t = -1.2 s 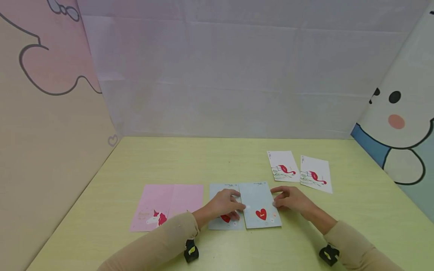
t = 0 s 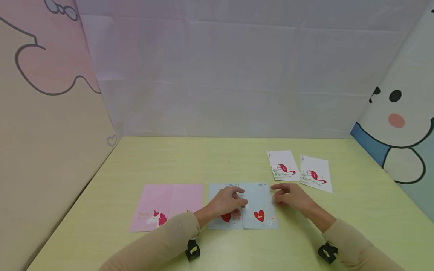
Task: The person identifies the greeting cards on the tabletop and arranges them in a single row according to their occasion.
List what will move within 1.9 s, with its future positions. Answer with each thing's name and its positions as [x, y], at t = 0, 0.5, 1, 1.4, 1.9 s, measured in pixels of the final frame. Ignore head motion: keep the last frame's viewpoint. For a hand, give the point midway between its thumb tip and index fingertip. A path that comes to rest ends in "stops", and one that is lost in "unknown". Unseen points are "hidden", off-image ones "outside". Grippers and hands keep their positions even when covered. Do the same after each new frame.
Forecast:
left hand: [246, 197] [261, 178] [267, 168] [270, 168] [273, 168]
right hand: [272, 192] [305, 166] [308, 163] [299, 163] [299, 164]

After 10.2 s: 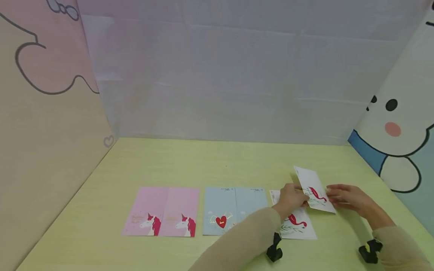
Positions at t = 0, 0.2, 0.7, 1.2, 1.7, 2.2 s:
white flamingo greeting card: hidden [317, 191] [322, 198] [328, 209] stops

